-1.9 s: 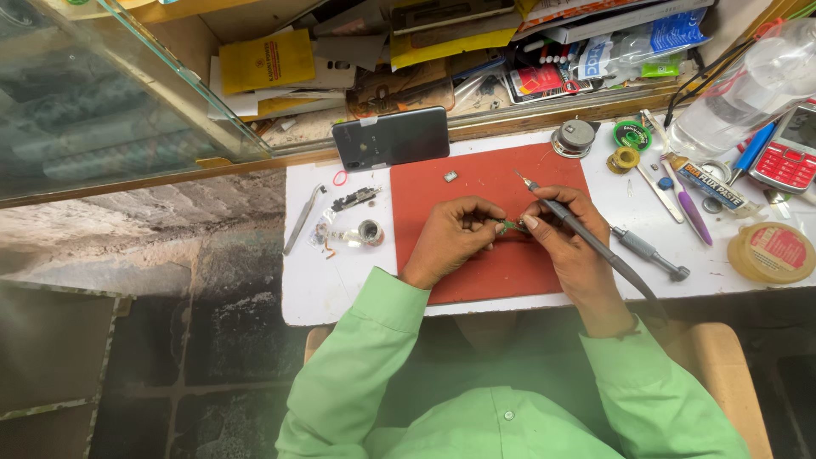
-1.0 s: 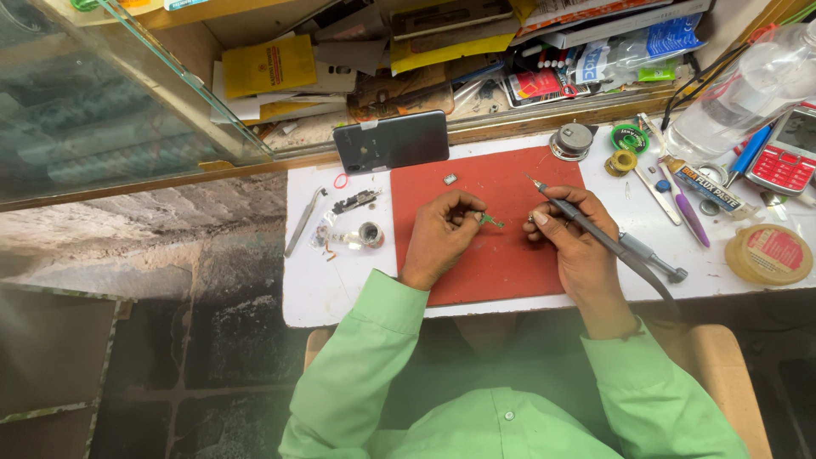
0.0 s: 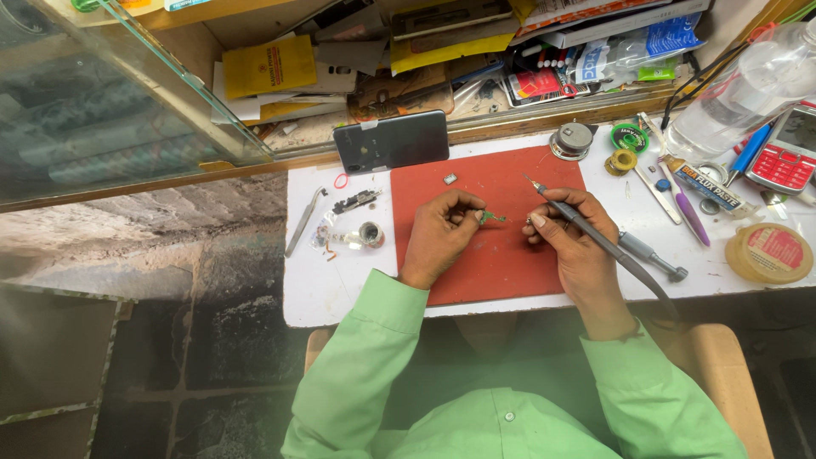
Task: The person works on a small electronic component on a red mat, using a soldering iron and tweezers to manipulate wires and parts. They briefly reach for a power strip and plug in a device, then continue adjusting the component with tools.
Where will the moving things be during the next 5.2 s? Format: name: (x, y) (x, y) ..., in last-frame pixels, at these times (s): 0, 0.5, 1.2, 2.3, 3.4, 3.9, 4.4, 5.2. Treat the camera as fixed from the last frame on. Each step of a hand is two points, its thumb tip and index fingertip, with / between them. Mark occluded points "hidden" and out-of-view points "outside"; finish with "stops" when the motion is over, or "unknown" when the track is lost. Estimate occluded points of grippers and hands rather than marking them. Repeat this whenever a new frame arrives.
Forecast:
grey soldering iron: (593, 233) (592, 232) (593, 232) (562, 271) (541, 265) stops
right hand: (540, 219)/(547, 196) (538, 220)/(545, 197) (535, 222)/(544, 199) (526, 249)/(533, 234) (511, 250)/(515, 232) stops

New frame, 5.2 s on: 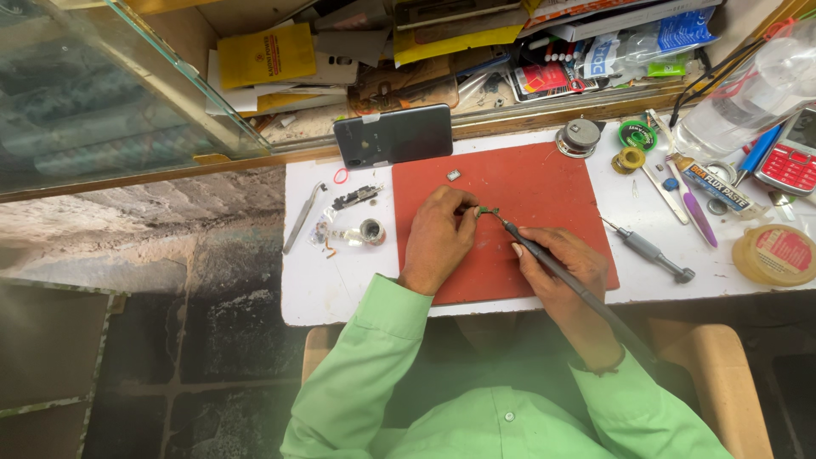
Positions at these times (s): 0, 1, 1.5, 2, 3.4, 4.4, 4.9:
grey soldering iron: (557, 270) (622, 220) (568, 238) stops
small green circuit board: (485, 210) (481, 203) (478, 202) (478, 203) (472, 199) (476, 212) (477, 217)
tiny silver charging port: hidden (516, 230) (516, 230) hidden (510, 218) (494, 219) (484, 222)
left hand: (476, 210)/(473, 206) (469, 205)/(470, 199) (468, 205)/(466, 199) (468, 203)/(466, 200) (462, 195)/(466, 187) (468, 205)/(467, 192) (469, 206)/(470, 195)
right hand: (519, 245)/(523, 227) (612, 193)/(604, 202) (584, 202)/(562, 210) (510, 239)/(515, 230) (521, 228)/(520, 215) (498, 223)/(498, 211) (490, 224)/(488, 206)

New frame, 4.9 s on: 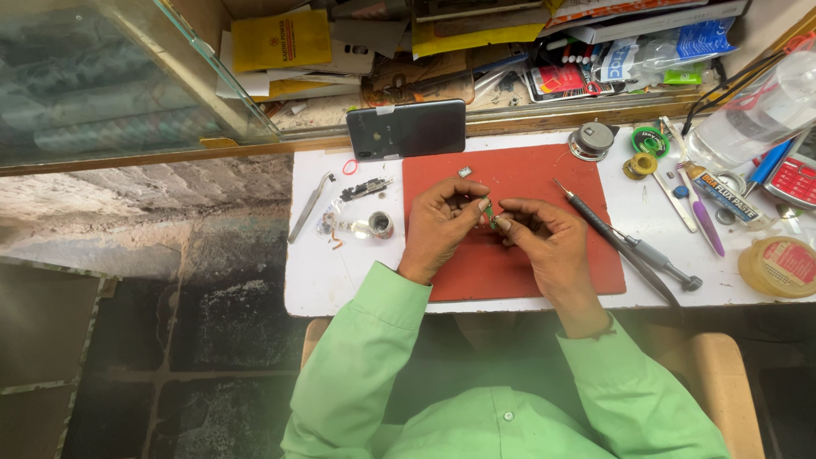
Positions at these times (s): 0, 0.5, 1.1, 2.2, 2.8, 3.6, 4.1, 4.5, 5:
left hand: (484, 203)/(485, 192) (485, 204)/(487, 194) (482, 203)/(483, 192) (485, 205)/(486, 193) (488, 207)/(489, 195) (487, 207)/(489, 196) (481, 203)/(476, 193) (490, 212)/(484, 202) (495, 212)/(495, 214)
right hand: (504, 222)/(503, 205) (502, 226)/(501, 203) (510, 225)/(508, 213) (506, 224)/(506, 204) (504, 227)/(510, 189) (504, 226)/(511, 188) (510, 220)/(510, 205) stops

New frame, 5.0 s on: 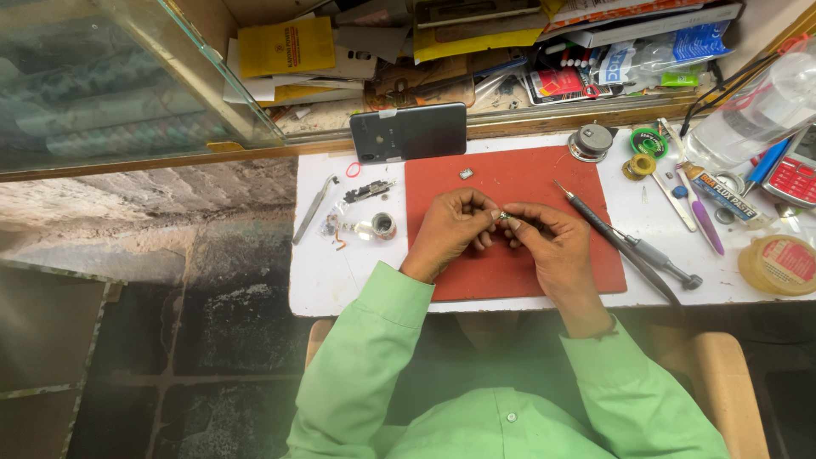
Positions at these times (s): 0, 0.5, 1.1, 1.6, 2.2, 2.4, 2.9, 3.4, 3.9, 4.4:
left hand: (495, 212)/(495, 214) (495, 213)/(494, 217) (493, 208)/(490, 216) (494, 206)/(494, 210) (503, 214)/(506, 213) (501, 216)/(505, 200) (500, 219)/(496, 192) (501, 215)/(491, 193) (499, 213)/(496, 202) (496, 207)/(489, 200)
right hand: (513, 223)/(506, 208) (515, 220)/(510, 205) (513, 220)/(506, 206) (512, 217)/(507, 205) (516, 214)/(515, 202) (518, 213)/(519, 197) (516, 214)/(520, 195) (519, 212)/(525, 196) (521, 210)/(529, 193) (528, 209)/(526, 198)

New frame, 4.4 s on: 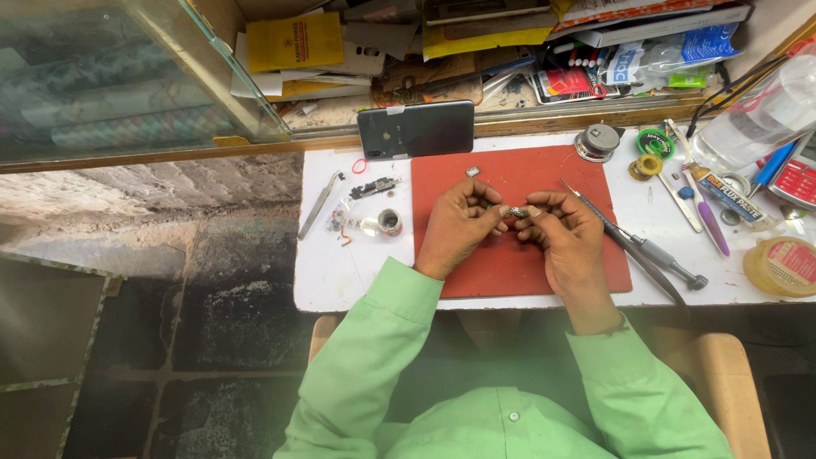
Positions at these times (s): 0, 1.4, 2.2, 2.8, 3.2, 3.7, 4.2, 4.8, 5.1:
left hand: (502, 208)/(495, 201) (502, 207)/(501, 204) (507, 210)/(508, 216) (509, 211)/(509, 216) (507, 209)/(510, 215) (499, 207)/(499, 194) (500, 208)/(500, 203) (500, 207)/(505, 197) (505, 215)/(510, 197)

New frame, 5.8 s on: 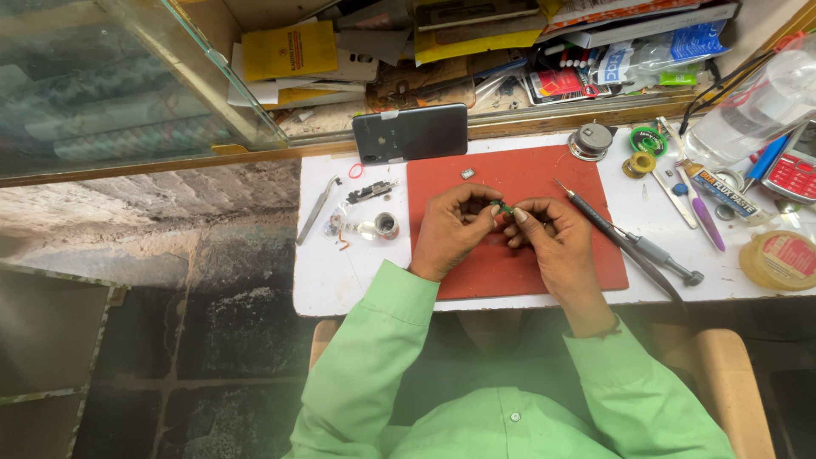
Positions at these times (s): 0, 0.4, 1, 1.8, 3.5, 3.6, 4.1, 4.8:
black phone display panel: hidden hidden hidden hidden outside outside outside (665, 222)
left hand: (494, 209)/(498, 198) (493, 209)/(498, 198) (490, 203)/(493, 194) (517, 241)/(523, 247) unknown
right hand: (520, 213)/(513, 211) (514, 215)/(512, 211) (525, 218)/(523, 212) (538, 252)/(539, 242) outside outside outside (700, 221)/(702, 190)

